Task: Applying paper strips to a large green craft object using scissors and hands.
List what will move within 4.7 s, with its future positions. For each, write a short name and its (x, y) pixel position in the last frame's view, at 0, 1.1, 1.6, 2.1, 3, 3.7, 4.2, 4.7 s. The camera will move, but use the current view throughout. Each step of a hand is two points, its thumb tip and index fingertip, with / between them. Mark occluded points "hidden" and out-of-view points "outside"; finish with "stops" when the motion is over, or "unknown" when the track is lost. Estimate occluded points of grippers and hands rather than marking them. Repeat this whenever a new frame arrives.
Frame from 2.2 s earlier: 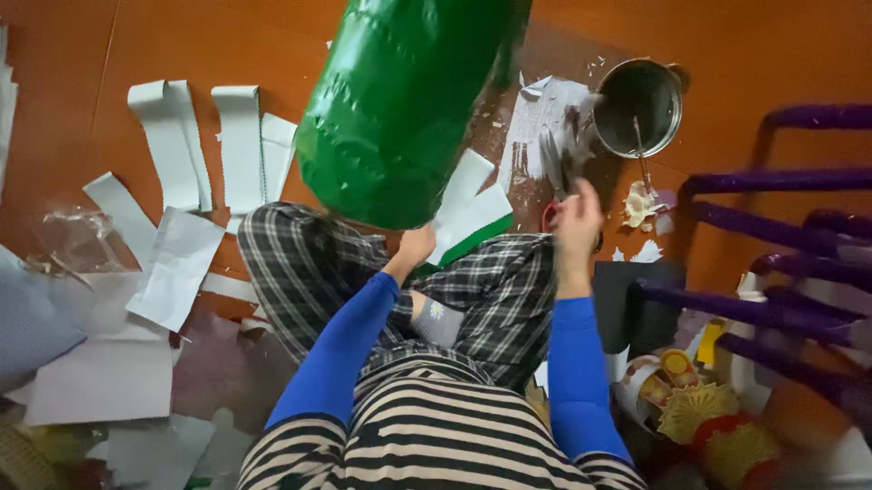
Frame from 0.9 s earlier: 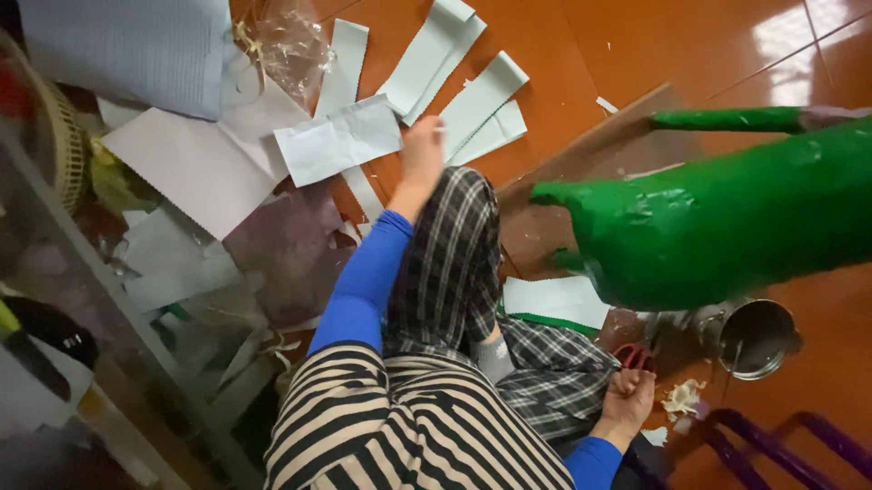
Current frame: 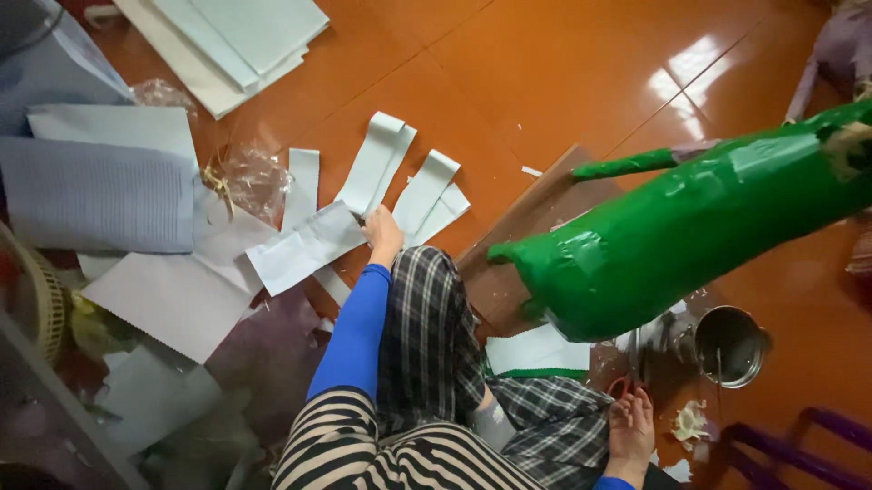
folded bundle of white-backed paper strips: (425, 189) (417, 197) (430, 292) (418, 331) (408, 320) (414, 329) (418, 337) (420, 323)
left hand: (394, 228)/(386, 213) (415, 193)/(404, 189) (437, 306)/(438, 298) (425, 317)/(430, 310) (420, 312)/(420, 310) (425, 319)/(422, 312) (402, 306)/(430, 316) (416, 309)/(426, 313)
right hand: (639, 395)/(641, 386) (639, 395)/(635, 384) (456, 316)/(461, 294) (445, 352)/(442, 351) (441, 352)/(440, 342) (436, 377)/(430, 364) (449, 370)/(446, 360) (443, 379)/(454, 336)

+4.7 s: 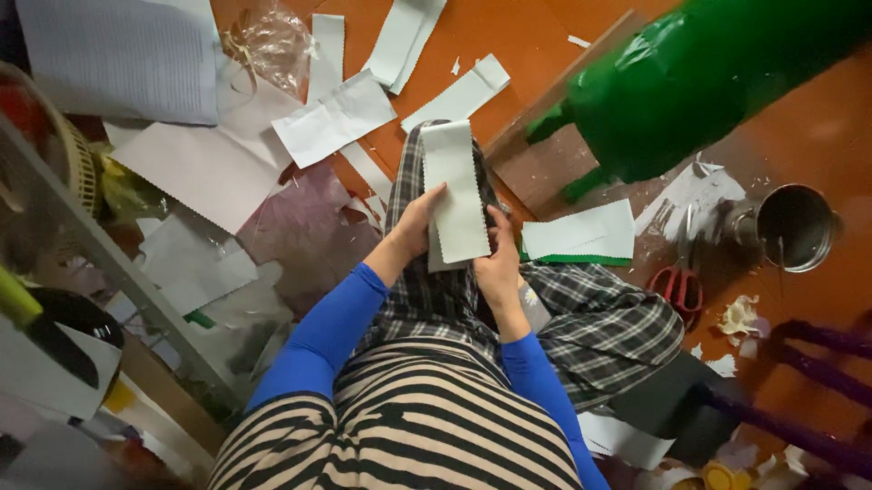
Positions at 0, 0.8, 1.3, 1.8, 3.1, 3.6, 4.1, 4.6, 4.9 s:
folded bundle of white-backed paper strips: (454, 193) (459, 198) (460, 197) (449, 178) (434, 141) stops
left hand: (449, 183)/(459, 194) (457, 185)/(461, 193) (458, 185)/(456, 191) (454, 191)/(437, 182) (451, 180)/(468, 174) (460, 188)/(470, 177) (466, 185)/(472, 180) (455, 176)/(464, 181) (461, 182)/(470, 184)
right hand: (479, 254)/(491, 205) (501, 249)/(491, 204) (481, 240)/(483, 215) (537, 216)/(544, 207) (500, 197)/(491, 185) (492, 200)/(491, 189) (499, 197)/(500, 199) (508, 201)/(516, 200) (505, 199)/(515, 198)

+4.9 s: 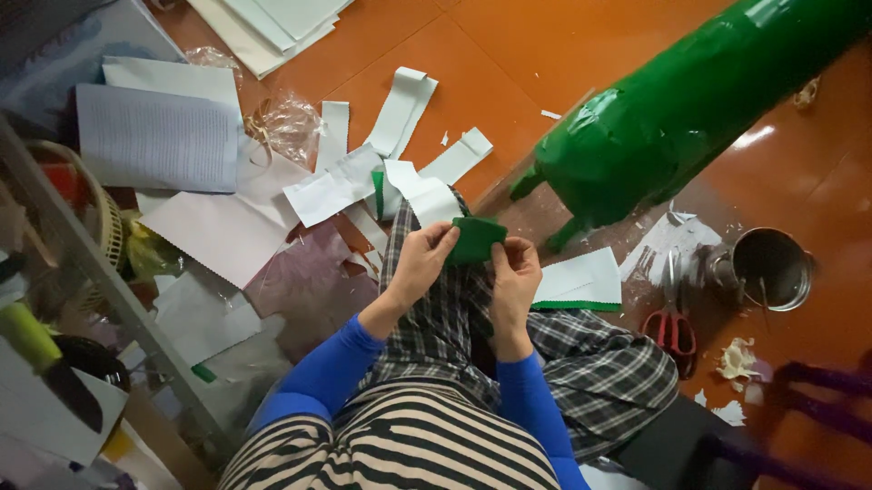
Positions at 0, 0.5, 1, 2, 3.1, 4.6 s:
folded bundle of white-backed paper strips: (424, 195) (427, 199) (432, 193) (330, 174) stops
long green paper strip with white back: (476, 240) (481, 238) (456, 216) (526, 303) (466, 341) (507, 295)
left hand: (455, 230)/(463, 233) (467, 240)/(472, 231) (431, 227)/(445, 239) (348, 161)/(368, 138) (445, 221)/(464, 202) (503, 246)/(527, 230)
right hand: (493, 244)/(503, 242) (491, 244)/(499, 247) (483, 235)/(487, 235) (633, 357)/(616, 348) (563, 424)/(561, 410) (549, 250)/(583, 228)

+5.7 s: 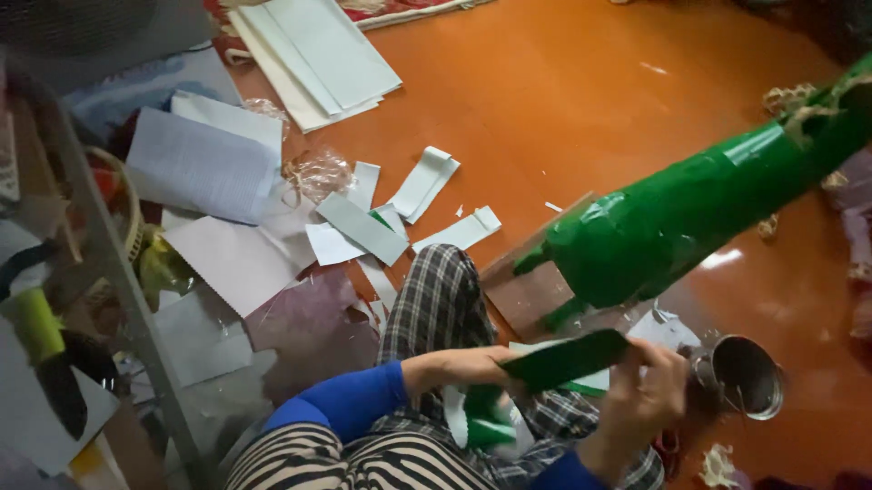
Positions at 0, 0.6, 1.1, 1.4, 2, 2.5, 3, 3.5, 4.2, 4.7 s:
red-handled scissors: (666, 444) (666, 444) (666, 444) (666, 444) (666, 444) (666, 444) (666, 444) (666, 444) (675, 386) (685, 399)
long green paper strip with white back: (525, 374) (520, 351) (477, 310) (478, 308) (458, 302) (469, 328) (469, 331) (518, 364) (506, 358) (501, 358)
left hand: (520, 396)/(538, 395) (494, 379)/(498, 389) (460, 281)/(499, 316) (469, 289)/(493, 312) (458, 287)/(480, 298) (471, 311)/(492, 323) (472, 281)/(496, 302) (546, 326)/(554, 350) (540, 327)/(537, 333) (535, 332)/(531, 335)
right hand: (632, 344)/(631, 342) (672, 353)/(668, 352) (474, 358)/(470, 348) (474, 356)/(470, 348) (477, 362)/(472, 354) (477, 357)/(475, 378) (473, 370)/(478, 391) (646, 437)/(630, 452) (655, 410)/(648, 411) (656, 410)/(644, 420)

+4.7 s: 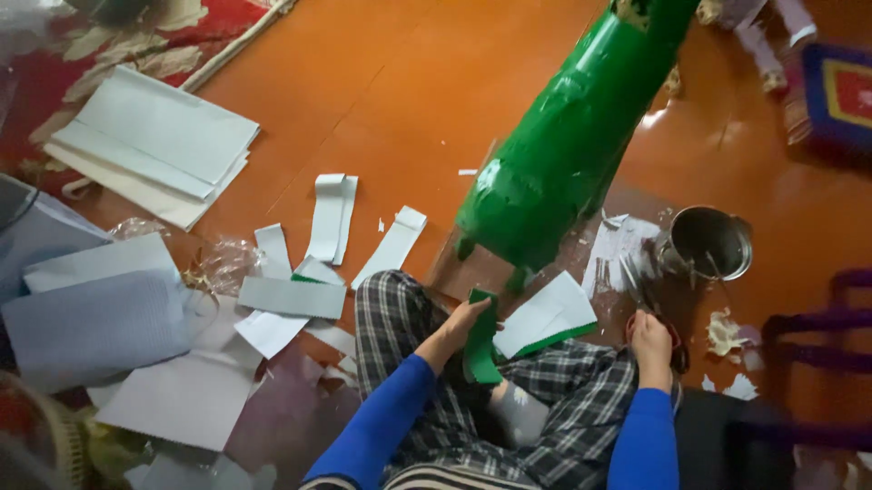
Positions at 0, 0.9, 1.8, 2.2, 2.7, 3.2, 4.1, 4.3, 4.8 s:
right hand: (638, 309)/(633, 322) (638, 322)/(637, 340) (639, 317)/(636, 336) (639, 317)/(636, 337) (638, 313)/(641, 334) (638, 313)/(635, 336) (638, 317)/(635, 338) (639, 313)/(636, 331) (642, 317)/(641, 334)

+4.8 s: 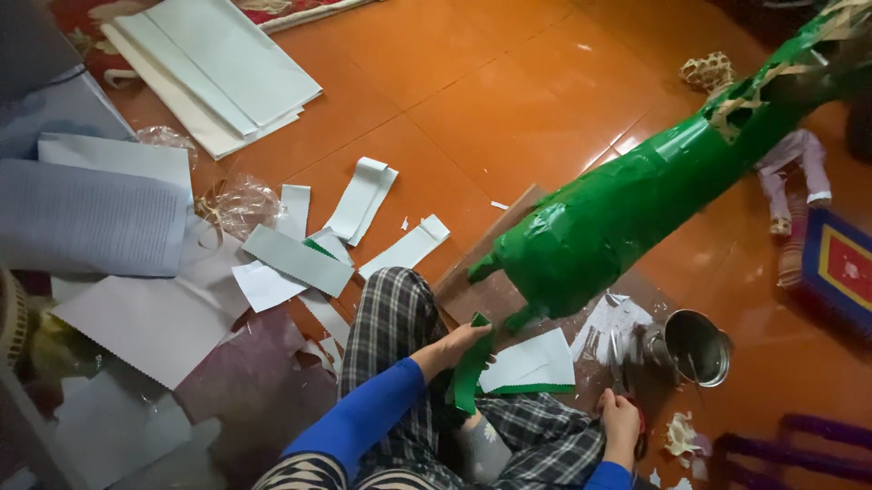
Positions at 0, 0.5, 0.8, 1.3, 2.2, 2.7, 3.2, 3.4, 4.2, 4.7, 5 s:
right hand: (607, 390)/(600, 405) (606, 391)/(599, 405) (606, 386)/(596, 404) (605, 384)/(597, 398) (605, 390)/(599, 406) (605, 389)/(603, 400) (605, 390)/(603, 401) (604, 389)/(602, 399) (604, 391)/(606, 395) (615, 400)/(614, 395) (623, 393)/(633, 387)

